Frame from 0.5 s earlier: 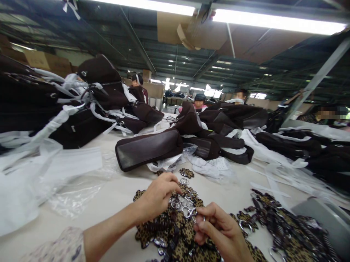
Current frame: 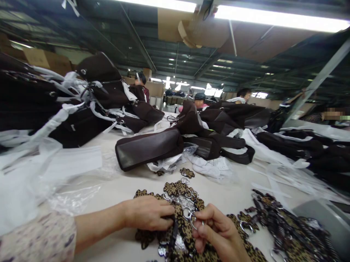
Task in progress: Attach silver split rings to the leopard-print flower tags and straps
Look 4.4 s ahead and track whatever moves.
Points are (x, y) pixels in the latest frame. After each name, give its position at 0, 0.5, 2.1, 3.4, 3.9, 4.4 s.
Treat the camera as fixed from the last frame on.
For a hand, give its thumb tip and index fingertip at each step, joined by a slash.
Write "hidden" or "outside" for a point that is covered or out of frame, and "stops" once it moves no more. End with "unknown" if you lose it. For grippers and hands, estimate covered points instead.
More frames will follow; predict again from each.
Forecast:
silver split ring: (197, 223) hidden (191, 217) hidden hidden (194, 222)
dark braided strap: (174, 231) (190, 209) (180, 209) hidden hidden (186, 238)
leopard-print flower tag: hidden hidden hidden (171, 206) (172, 200) (175, 200)
left hand: (169, 228)/(167, 232) (191, 211)/(194, 215) (190, 228)/(189, 216) (173, 220)/(178, 210) (177, 203)/(176, 196) (177, 209)/(178, 195)

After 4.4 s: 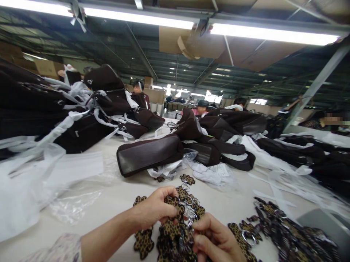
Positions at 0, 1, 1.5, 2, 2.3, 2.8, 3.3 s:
silver split ring: (193, 229) (193, 229) (194, 225) (189, 227) (186, 222) stops
leopard-print flower tag: (174, 206) (177, 210) (178, 214) (177, 213) (174, 210) (174, 211) (174, 213)
left hand: (176, 216)/(178, 201) (177, 218)/(182, 210) (177, 225)/(184, 215) (188, 226)/(186, 218) (186, 217)/(183, 212) (182, 220)/(185, 212) (181, 223)/(186, 215)
right hand: (193, 234)/(193, 235) (191, 229)/(191, 229) (194, 222)/(194, 225) (186, 234)/(187, 231) (189, 231)/(184, 223) (187, 228)/(184, 227) (188, 226)/(189, 224)

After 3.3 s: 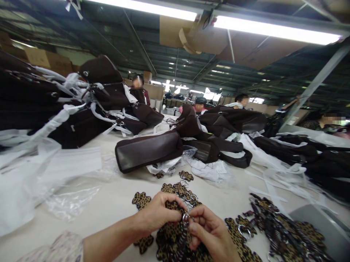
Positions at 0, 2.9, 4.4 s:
silver split ring: (186, 219) (256, 208) hidden
leopard-print flower tag: (174, 210) (265, 226) hidden
left hand: (182, 220)/(186, 212) (160, 177)/(165, 179) (188, 212)/(182, 217)
right hand: (188, 222)/(189, 220) (242, 206)/(237, 203) (191, 225)/(187, 216)

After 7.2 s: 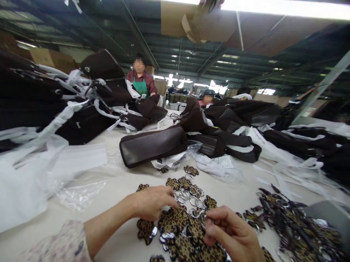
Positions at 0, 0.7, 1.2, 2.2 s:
silver split ring: (208, 221) (204, 224) (204, 226) (198, 229)
leopard-print flower tag: (174, 218) (174, 208) (184, 218) (182, 223)
left hand: (161, 212)/(178, 213) (168, 204)/(167, 205) (178, 215)/(187, 207) (181, 226)/(194, 217)
right hand: (204, 224)/(206, 220) (202, 228)/(203, 223) (205, 230)/(205, 226) (196, 234)/(198, 228)

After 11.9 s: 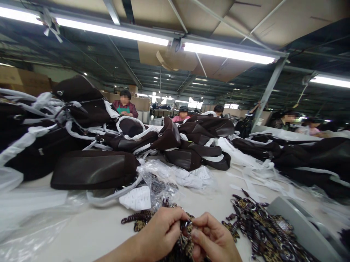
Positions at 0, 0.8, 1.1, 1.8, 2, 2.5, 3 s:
silver split ring: (190, 226) (236, 209) hidden hidden hidden hidden hidden
leopard-print flower tag: (186, 233) (242, 227) hidden hidden hidden hidden hidden
left hand: (179, 224)/(189, 232) (157, 188)/(163, 191) (156, 200)/(159, 210) (169, 213)/(172, 215) (170, 218)/(175, 219) (179, 214)/(178, 219) (177, 211)/(174, 217)
right hand: (191, 228)/(193, 230) (238, 203)/(242, 201) (184, 215)/(179, 216) (178, 203)/(180, 202) (180, 205)/(184, 205) (181, 210)/(182, 209) (179, 223)/(180, 222)

